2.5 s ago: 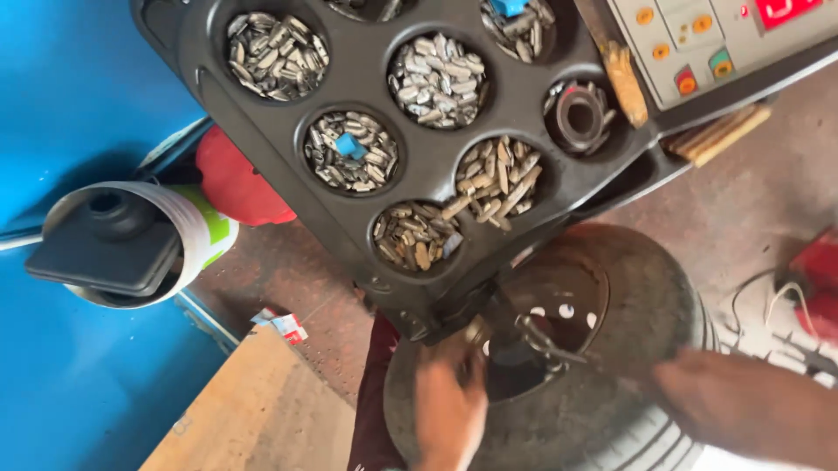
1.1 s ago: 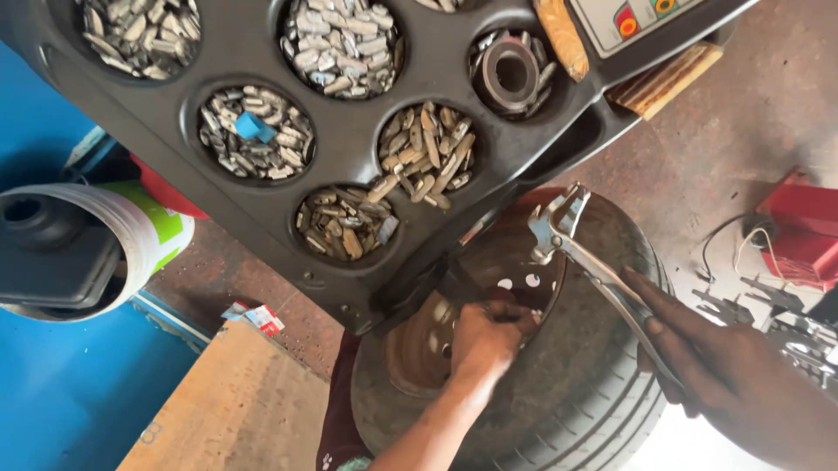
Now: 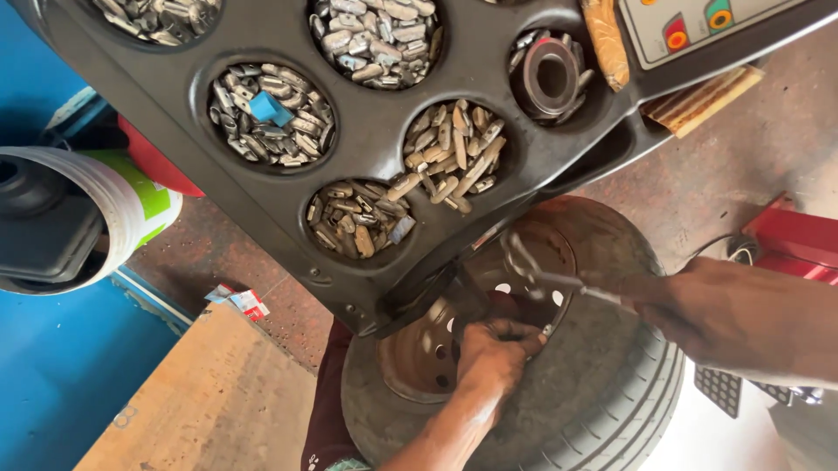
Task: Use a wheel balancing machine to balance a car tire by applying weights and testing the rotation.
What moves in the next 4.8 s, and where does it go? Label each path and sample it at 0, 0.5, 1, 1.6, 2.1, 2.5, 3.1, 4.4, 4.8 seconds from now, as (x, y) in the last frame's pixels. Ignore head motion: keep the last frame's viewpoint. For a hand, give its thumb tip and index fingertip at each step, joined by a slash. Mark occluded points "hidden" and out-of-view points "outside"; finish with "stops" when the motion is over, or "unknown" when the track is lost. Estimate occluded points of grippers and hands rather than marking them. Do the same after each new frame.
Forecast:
car wheel with black tire: (511, 348) (511, 348) (511, 348) (511, 348) (612, 419) outside outside outside outside
metal wheel weight pliers: (583, 288) (592, 309) (559, 247) (670, 331) outside outside outside outside outside
clip-on metal wheel weight: (545, 332) (550, 332) (549, 325) (542, 361) hidden hidden hidden hidden hidden
left hand: (543, 338)/(537, 339) (546, 335)/(538, 334) (542, 332)/(535, 331) (520, 370)/(507, 360) outside/(539, 404) outside/(583, 433) outside/(680, 419) outside/(582, 429) outside/(563, 344)
right hand: (647, 322)/(614, 292) (664, 337)/(606, 302) (677, 343)/(657, 328) (713, 367)/(660, 347) (709, 466)/(767, 443) outside outside outside outside

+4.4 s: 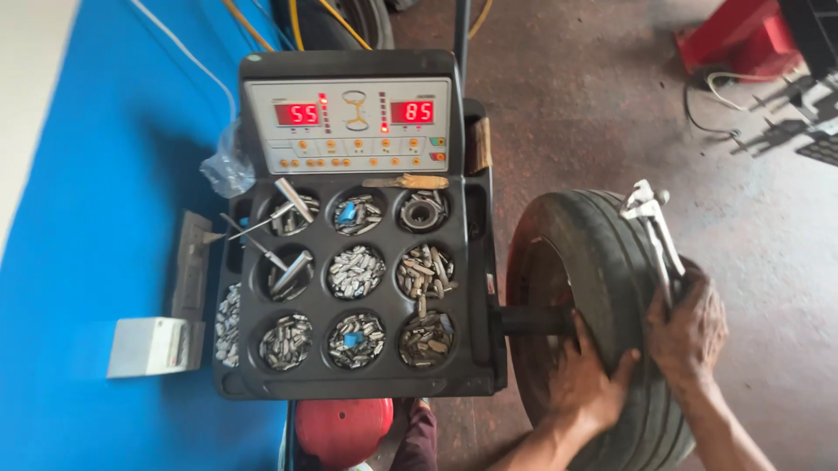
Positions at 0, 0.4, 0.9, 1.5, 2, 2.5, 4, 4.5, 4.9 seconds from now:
car wheel with black tire: (602, 327) (563, 315) (535, 410) stops
metal wheel weight pliers: (657, 241) (608, 250) (400, 275) (393, 285) (387, 292) stops
left hand: (637, 360)/(568, 315) (591, 323)/(536, 292) (409, 353)/(394, 331) unknown
right hand: (660, 289)/(689, 267) (618, 291)/(646, 280) (420, 316)/(433, 283) unknown

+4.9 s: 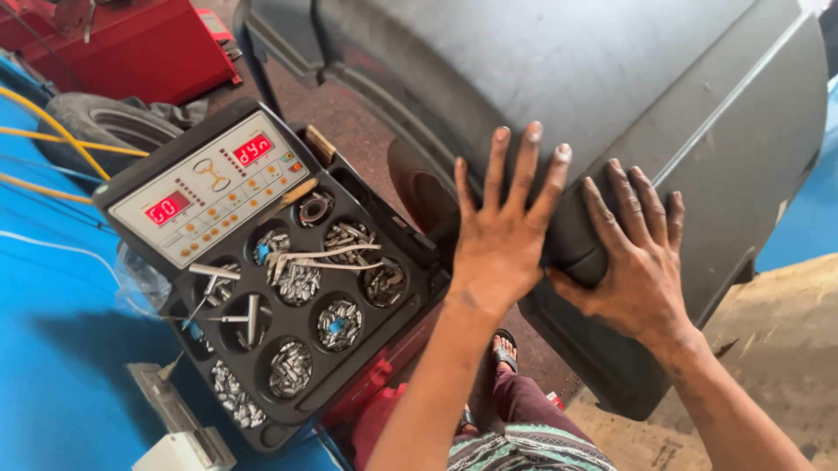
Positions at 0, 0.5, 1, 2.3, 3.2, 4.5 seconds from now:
black balancer safety hood: (602, 157) (589, 153) (588, 151) (586, 157) stops
left hand: (540, 243)/(564, 151) (536, 227)/(558, 158) (543, 232)/(560, 167) (543, 234)/(559, 168) stops
right hand: (551, 277)/(589, 181) (548, 279)/(584, 187) (547, 279)/(583, 188) (542, 278)/(581, 190) (542, 279)/(580, 188) (536, 280)/(574, 191)

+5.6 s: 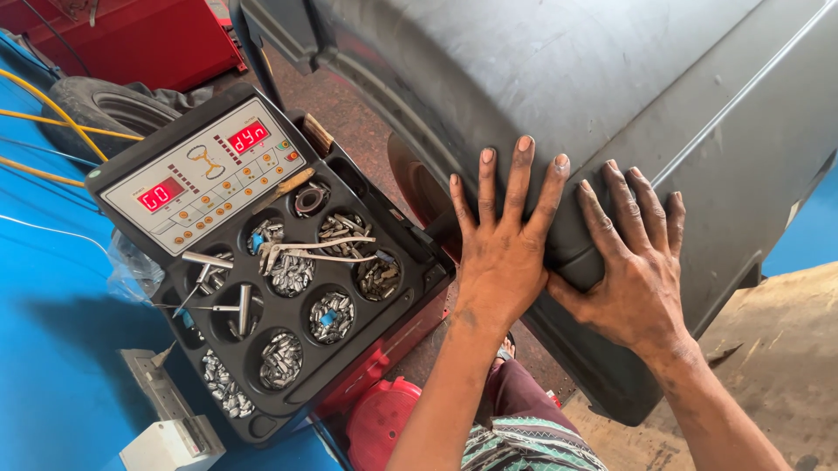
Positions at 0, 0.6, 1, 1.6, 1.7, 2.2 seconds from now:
black balancer safety hood: (600, 154) (596, 156) (594, 155) (572, 150) (568, 157) (559, 154)
left hand: (532, 232)/(562, 163) (532, 232)/(559, 163) (534, 232)/(559, 163) (543, 241)/(556, 164) (541, 239)/(557, 164) (540, 251)/(563, 168)

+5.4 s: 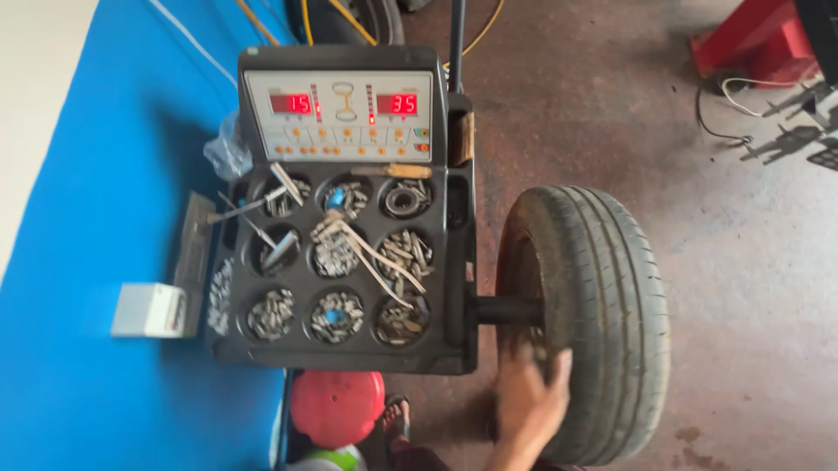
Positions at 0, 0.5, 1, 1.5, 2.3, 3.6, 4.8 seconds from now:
car wheel with black tire: (583, 324) (595, 332) (588, 331) (587, 332) (587, 332) (580, 317) (549, 283)
metal wheel weight pliers: (371, 256) (371, 256) (371, 256) (371, 256) (371, 256) (371, 256) (461, 306)
left hand: (562, 357)/(528, 339) (618, 265)/(550, 255) (614, 299)/(563, 260) (614, 347)/(552, 310) (607, 335)/(559, 299) (464, 330)/(447, 315) (297, 205)/(301, 199)

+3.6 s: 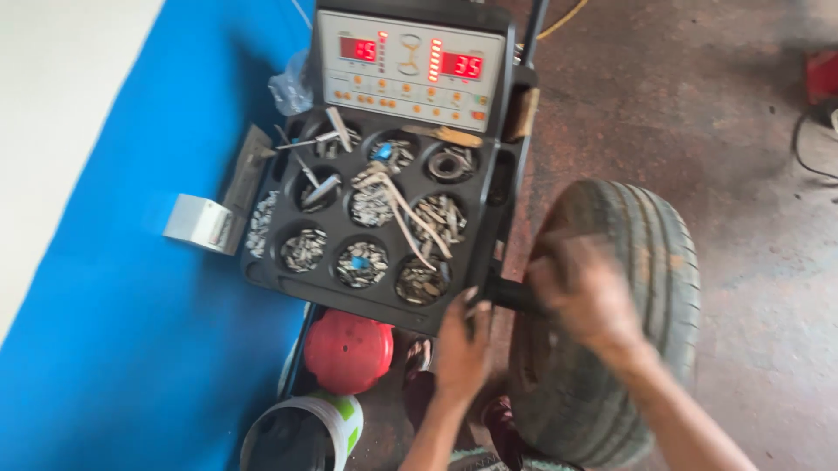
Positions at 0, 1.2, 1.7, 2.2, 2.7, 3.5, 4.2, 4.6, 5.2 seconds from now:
car wheel with black tire: (605, 321) (587, 297) stops
metal wheel weight pliers: (403, 212) (486, 282) (475, 284) (480, 285) (487, 293) (488, 291) (486, 307) (580, 347) (644, 412)
clip-on metal wheel weight: hidden hidden hidden hidden hidden hidden (489, 152) (573, 230) (650, 301)
left hand: (486, 305)/(472, 287) (351, 149)/(355, 145) (404, 150)/(407, 147) (413, 150)/(420, 145) (472, 149)/(474, 154) (472, 168)/(474, 166) (480, 138)/(481, 142) (573, 218)/(583, 214) (659, 299)/(650, 296)
right hand: (543, 269)/(563, 242) (483, 333)/(503, 298) (473, 334)/(495, 302) (474, 333)/(497, 301) (479, 339)/(503, 312) (477, 337)/(502, 310) (469, 358)/(494, 324) (543, 388)/(571, 370) (629, 442)/(640, 426)

